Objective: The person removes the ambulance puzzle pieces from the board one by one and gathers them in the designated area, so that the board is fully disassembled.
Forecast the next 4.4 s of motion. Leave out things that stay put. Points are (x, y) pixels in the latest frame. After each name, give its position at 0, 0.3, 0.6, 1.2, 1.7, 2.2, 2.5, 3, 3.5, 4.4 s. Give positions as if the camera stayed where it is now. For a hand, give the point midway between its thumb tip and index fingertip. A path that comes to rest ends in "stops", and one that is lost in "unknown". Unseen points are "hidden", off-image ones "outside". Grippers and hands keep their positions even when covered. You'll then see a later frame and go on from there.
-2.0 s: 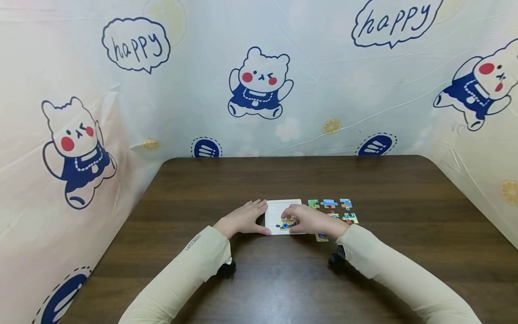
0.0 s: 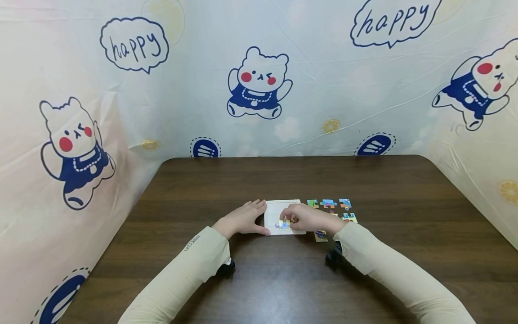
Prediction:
yellow puzzle piece with blue wheel and blue tab: (284, 225) (284, 224) (284, 224) (286, 222) (295, 217) (307, 213) (315, 215) (325, 220) (334, 228) (338, 235)
right hand: (278, 224) (279, 224) (278, 223) (282, 222) (291, 216) (305, 213) (312, 215) (323, 220) (331, 228) (334, 234)

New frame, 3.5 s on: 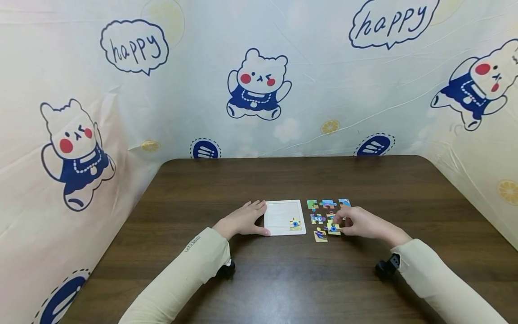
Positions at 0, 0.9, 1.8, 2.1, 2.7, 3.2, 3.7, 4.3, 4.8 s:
right hand: (331, 228) (334, 234) (317, 226) (308, 225) (295, 227) (290, 228) stops

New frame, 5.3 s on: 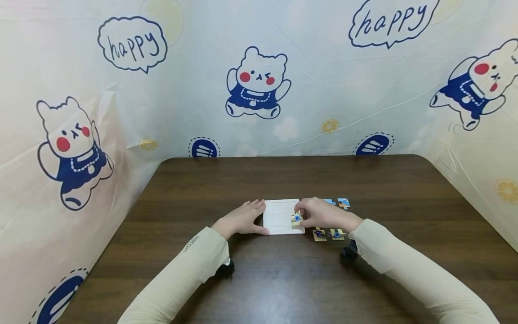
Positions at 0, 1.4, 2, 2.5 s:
yellow corner puzzle piece with blue wheel: (297, 218) (327, 214) (343, 218) (354, 229)
right hand: (289, 220) (320, 215) (336, 219) (345, 229)

